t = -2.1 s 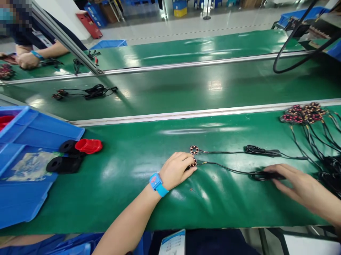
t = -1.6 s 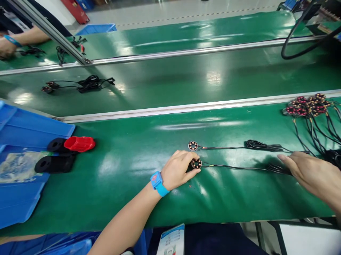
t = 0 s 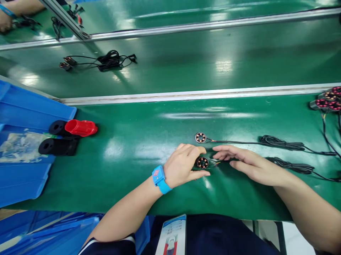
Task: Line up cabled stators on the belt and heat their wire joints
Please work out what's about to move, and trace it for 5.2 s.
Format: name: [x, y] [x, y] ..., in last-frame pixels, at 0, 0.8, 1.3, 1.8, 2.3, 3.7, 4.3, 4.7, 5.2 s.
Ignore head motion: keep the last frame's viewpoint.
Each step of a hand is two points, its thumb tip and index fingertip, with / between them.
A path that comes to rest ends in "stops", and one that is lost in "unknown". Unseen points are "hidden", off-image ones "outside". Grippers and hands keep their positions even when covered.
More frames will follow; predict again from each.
copper-wound stator with black cable: [202, 163] [203, 163] [203, 163] [203, 163] [203, 163] [200, 151] [198, 146] stops
copper-wound stator with black cable: [200, 137] [199, 139] [198, 140] [204, 144] [201, 146] [200, 139] [198, 136] stops
left hand: [210, 171]/[204, 153] [201, 140]/[201, 133] [200, 142]/[199, 132] [206, 145]/[206, 137] [208, 154]/[200, 148] [198, 156]/[199, 152] [196, 151]/[197, 148] [196, 140]/[193, 135] [144, 77]/[137, 65]
right hand: [230, 163]/[216, 149] [210, 139]/[206, 141] [220, 144]/[208, 137] [219, 143]/[214, 144] [215, 144]/[209, 136] [266, 137]/[264, 131] [275, 154]/[272, 144] [268, 150]/[270, 130] unknown

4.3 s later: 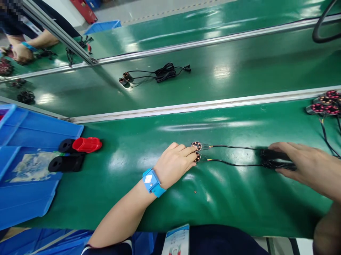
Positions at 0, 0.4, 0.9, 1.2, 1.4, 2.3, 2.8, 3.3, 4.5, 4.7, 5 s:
copper-wound stator with black cable: [124, 81] [124, 81] [124, 81] [131, 66] [135, 67] [143, 80] [199, 130] [196, 133] stops
copper-wound stator with black cable: [127, 76] [127, 76] [127, 76] [134, 63] [138, 64] [149, 80] [204, 123] [201, 125] [203, 126] [202, 127] [201, 124]
left hand: [195, 162]/[195, 159] [193, 152]/[191, 147] [144, 93]/[137, 83] [142, 80]/[137, 71] [145, 79]/[142, 72] [155, 94]/[154, 88] [203, 136]/[202, 125] [195, 139]/[197, 138] [197, 129]/[202, 128] [200, 132]/[201, 128] [196, 123]/[197, 120]
right hand: [276, 162]/[271, 151] [268, 158]/[268, 137] unknown

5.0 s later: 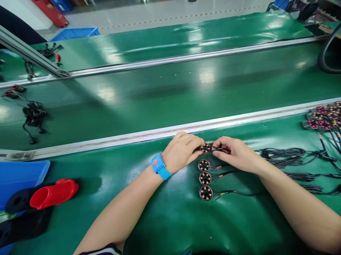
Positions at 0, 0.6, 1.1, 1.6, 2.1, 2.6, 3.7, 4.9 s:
copper-wound stator with black cable: [206, 148] [204, 151] [202, 153] [199, 153] stops
left hand: [202, 149]/[202, 146] [210, 159]/[205, 152] [207, 159]/[209, 152] [202, 171]/[204, 166] [200, 175]/[201, 171] [201, 200]/[200, 201] [173, 146]/[174, 138] [114, 105]/[117, 97]
right hand: [214, 152]/[214, 151] [213, 148]/[214, 153] [211, 151]/[207, 145] [225, 147]/[220, 140] [238, 143]/[233, 137] [238, 145]/[232, 139] [234, 151]/[230, 142] [228, 155]/[224, 145]

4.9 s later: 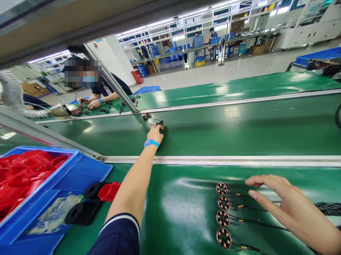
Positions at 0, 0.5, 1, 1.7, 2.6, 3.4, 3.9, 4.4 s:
red-wound stator with black cable: [145, 118] [159, 128] [193, 144] [192, 137] [224, 174] stops
red-wound stator with black cable: [149, 115] [165, 124] [189, 134] [196, 132] [225, 166] [226, 169] [225, 168] [224, 164]
left hand: [160, 134]/[163, 129] [185, 147]/[187, 141] [225, 163]/[228, 156] [192, 140]/[194, 132] [229, 181]/[226, 166] [225, 183]/[225, 182] [222, 170]/[225, 169] [223, 171]/[225, 170]
right hand: [253, 195]/[248, 183] [246, 186]/[237, 175] [250, 176]/[243, 165] [230, 165]/[229, 158] [316, 186]/[312, 165] [237, 177]/[232, 176] stops

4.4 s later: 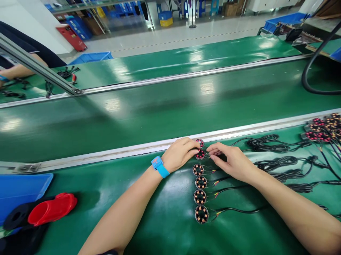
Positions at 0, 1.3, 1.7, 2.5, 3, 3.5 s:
red-wound stator with black cable: [200, 154] [200, 158] [199, 159] [199, 162] stops
left hand: [198, 151]/[200, 149] [207, 156]/[204, 157] [201, 163]/[200, 160] [198, 166]/[198, 164] [200, 150]/[203, 139] [198, 154]/[200, 143]
right hand: [212, 156]/[207, 152] [212, 157]/[211, 160] [211, 160]/[207, 159] [212, 157]/[204, 149] [208, 154]/[202, 142] [204, 143]/[203, 146]

